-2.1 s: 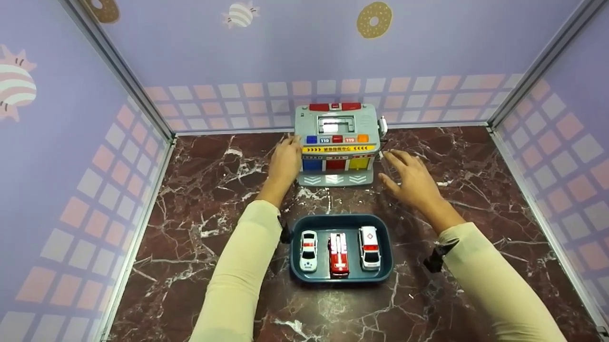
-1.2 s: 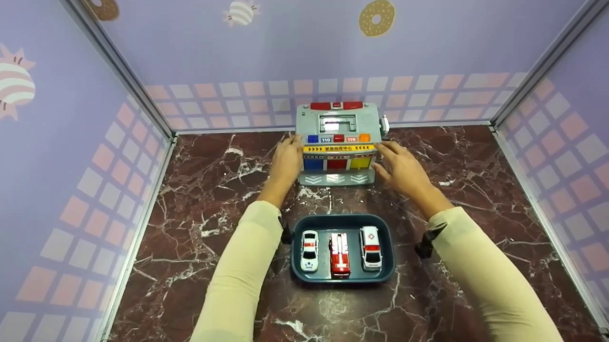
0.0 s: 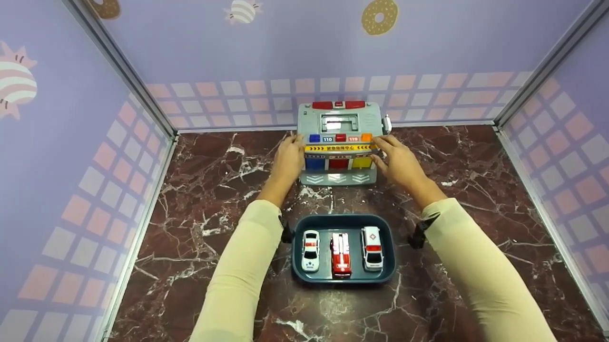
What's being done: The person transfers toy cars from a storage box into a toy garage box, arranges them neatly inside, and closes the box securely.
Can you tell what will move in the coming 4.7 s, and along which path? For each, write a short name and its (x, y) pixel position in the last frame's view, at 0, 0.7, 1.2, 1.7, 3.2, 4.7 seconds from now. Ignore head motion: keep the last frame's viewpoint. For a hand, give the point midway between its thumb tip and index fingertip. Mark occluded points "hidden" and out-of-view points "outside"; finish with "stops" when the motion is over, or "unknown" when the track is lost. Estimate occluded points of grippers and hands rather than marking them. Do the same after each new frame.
right hand: (367, 144) (367, 139) (375, 142) (376, 144) (368, 146) (362, 208)

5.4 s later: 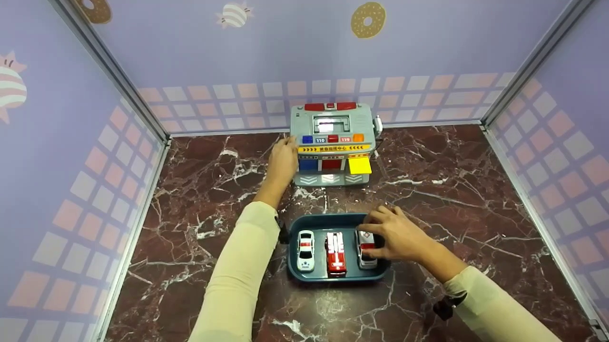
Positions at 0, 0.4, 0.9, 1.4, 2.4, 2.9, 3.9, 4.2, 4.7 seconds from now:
white toy ambulance: (366, 248) (366, 249) (366, 249) (366, 249) (369, 232) (371, 223) (381, 195) stops
right hand: (356, 237) (356, 248) (357, 250) (356, 249) (356, 231) (358, 221) (369, 197) stops

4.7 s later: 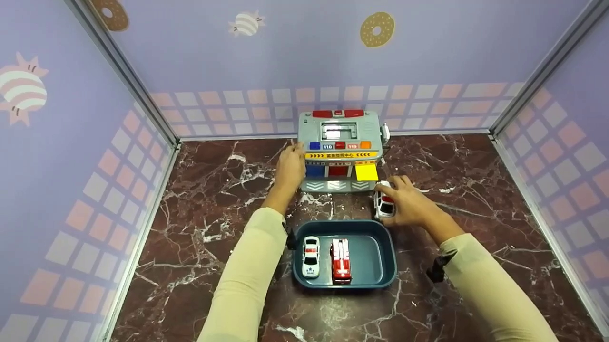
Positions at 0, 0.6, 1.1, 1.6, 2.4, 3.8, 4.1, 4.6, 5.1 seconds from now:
white toy ambulance: (384, 201) (376, 200) (369, 200) (366, 196) (363, 192) (361, 191) (361, 190) (360, 187) hidden
right hand: (374, 201) (365, 199) (359, 198) (356, 193) stops

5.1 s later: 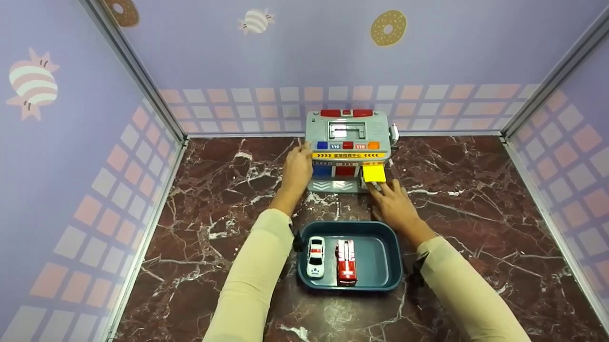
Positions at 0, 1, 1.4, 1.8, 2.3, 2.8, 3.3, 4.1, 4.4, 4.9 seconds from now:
right hand: (366, 190) (368, 186) (367, 183) (361, 183) (366, 188) (375, 192) (378, 178) (367, 162) stops

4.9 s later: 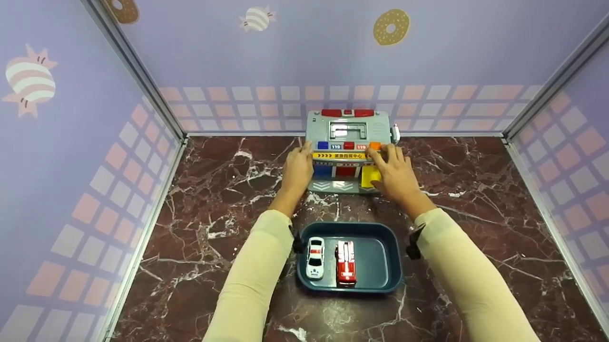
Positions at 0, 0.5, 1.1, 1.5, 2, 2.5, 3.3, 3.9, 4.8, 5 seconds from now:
right hand: (365, 161) (364, 160) (366, 155) (367, 154) (365, 156) (365, 155) (366, 154) (364, 158) (357, 156) (354, 156)

